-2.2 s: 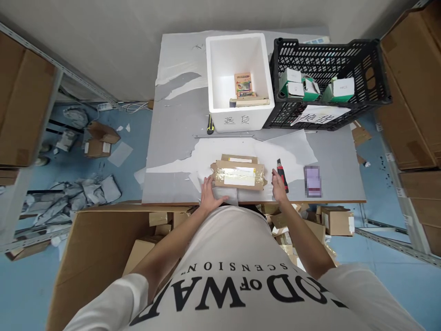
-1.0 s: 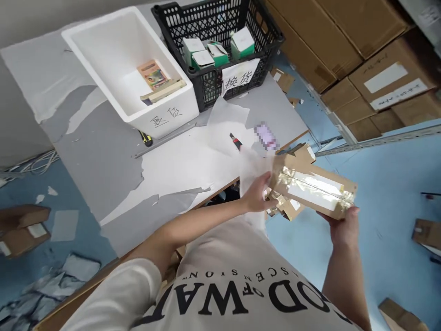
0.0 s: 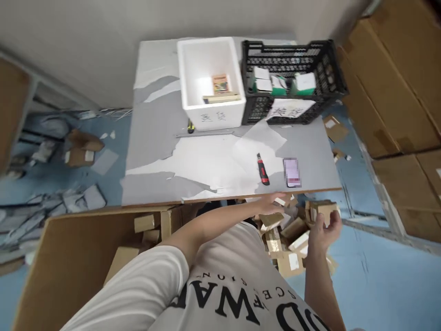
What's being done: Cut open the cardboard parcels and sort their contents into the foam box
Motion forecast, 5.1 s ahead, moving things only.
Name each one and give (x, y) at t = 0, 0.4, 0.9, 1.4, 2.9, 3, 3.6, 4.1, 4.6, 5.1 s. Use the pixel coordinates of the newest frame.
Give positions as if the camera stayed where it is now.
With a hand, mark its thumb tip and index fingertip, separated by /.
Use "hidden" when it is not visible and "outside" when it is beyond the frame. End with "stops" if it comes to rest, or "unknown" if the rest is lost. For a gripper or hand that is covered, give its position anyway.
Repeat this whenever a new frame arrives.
cardboard parcel with white labels: (123, 262) (123, 262) (123, 262) (123, 262) (49, 306) (48, 300) (184, 199) (223, 174) (223, 167) (224, 167)
left hand: (284, 213)/(286, 196) (201, 201)/(194, 186) (136, 262)/(129, 260) (108, 305)/(106, 309) unknown
right hand: (319, 216)/(334, 212) (215, 184)/(213, 169) (133, 240)/(133, 229) (122, 247)/(125, 234) (39, 295)/(52, 269) (39, 289)/(50, 263) (207, 205)/(206, 189) (246, 176)/(244, 167) (246, 173)/(245, 166) (238, 181)/(239, 173)

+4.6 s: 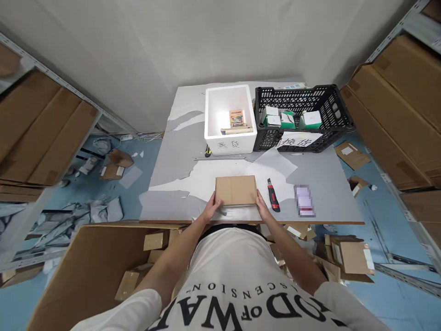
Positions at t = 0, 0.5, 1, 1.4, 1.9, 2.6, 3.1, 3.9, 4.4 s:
left hand: (222, 201)/(219, 191) (220, 208)/(220, 199) (212, 196)/(213, 191) (214, 194)/(214, 194) (208, 194)/(212, 192) (212, 205)/(215, 201) (211, 193)/(212, 190) (213, 207)/(212, 199) (216, 206)/(218, 202)
right hand: (258, 198)/(257, 190) (250, 205)/(251, 197) (251, 194)/(251, 190) (249, 195)/(250, 195) (253, 194)/(251, 194) (248, 206)/(247, 201) (249, 191)/(249, 190) (253, 207)/(257, 197) (250, 207)/(248, 203)

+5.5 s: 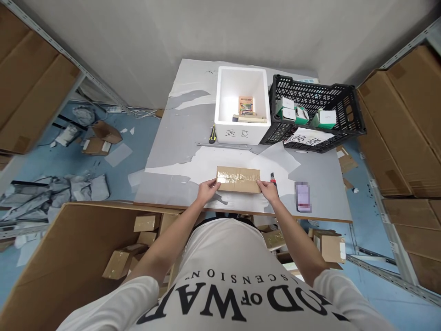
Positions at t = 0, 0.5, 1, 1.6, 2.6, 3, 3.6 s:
left hand: (220, 184)/(218, 180) (214, 187)/(216, 182) (220, 193)/(220, 190) (219, 180)/(219, 182) (219, 195)/(219, 189) (218, 193)/(219, 190) (219, 180)/(217, 179)

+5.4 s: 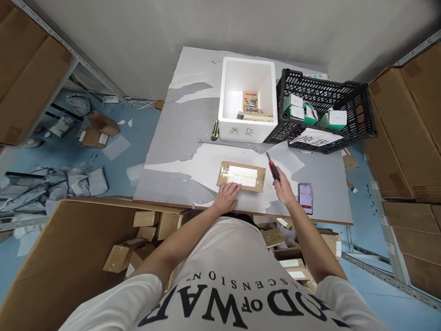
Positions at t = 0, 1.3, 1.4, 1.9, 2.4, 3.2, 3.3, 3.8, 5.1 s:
red and black utility knife: (274, 169) (257, 176) (267, 177) (283, 184) (278, 189) (276, 190) (276, 189) (277, 195) (278, 190)
left hand: (236, 201)/(241, 186) (232, 201)/(240, 185) (232, 200)/(241, 185) (234, 200)/(241, 185) (238, 189)/(235, 172) (240, 191)/(234, 167) (241, 191)/(234, 167) (240, 191)/(234, 167) (228, 173)/(227, 161)
right hand: (273, 180)/(273, 164) (268, 180)/(252, 176) (281, 182)/(262, 177) (299, 190)/(281, 181) (277, 195)/(279, 186) (276, 199)/(278, 188) (276, 199)/(277, 188) (277, 205)/(278, 194) (272, 197)/(276, 189)

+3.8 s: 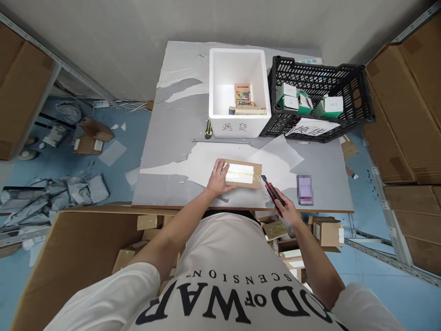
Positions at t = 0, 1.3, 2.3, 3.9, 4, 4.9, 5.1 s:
left hand: (237, 189)/(229, 165) (224, 172)/(221, 160) (219, 163)/(220, 160) unknown
right hand: (275, 200)/(275, 189) (270, 192)/(274, 183) (259, 187)/(260, 179) (253, 202)/(252, 198) (252, 202)/(251, 198) (259, 169)/(257, 164) (255, 169)/(254, 162)

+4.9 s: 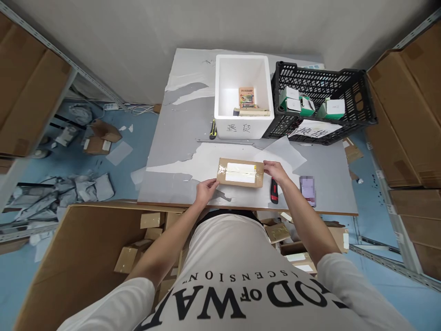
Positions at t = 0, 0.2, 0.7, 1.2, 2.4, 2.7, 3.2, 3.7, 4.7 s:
red and black utility knife: (274, 190) (274, 190) (277, 182) (277, 182) (270, 195) (272, 198) (287, 186) (279, 184) (279, 188)
left hand: (219, 182)/(217, 180) (218, 183)/(216, 182) (234, 187)/(230, 165) (241, 188)/(233, 164) (242, 186)/(233, 163) unknown
right hand: (262, 168)/(260, 163) (258, 167)/(257, 161) (268, 193)/(281, 185) (274, 189)/(277, 179) (273, 201)/(270, 190) (273, 203)/(270, 193) (284, 195)/(288, 185) (276, 196)/(278, 186) (257, 184)/(254, 183)

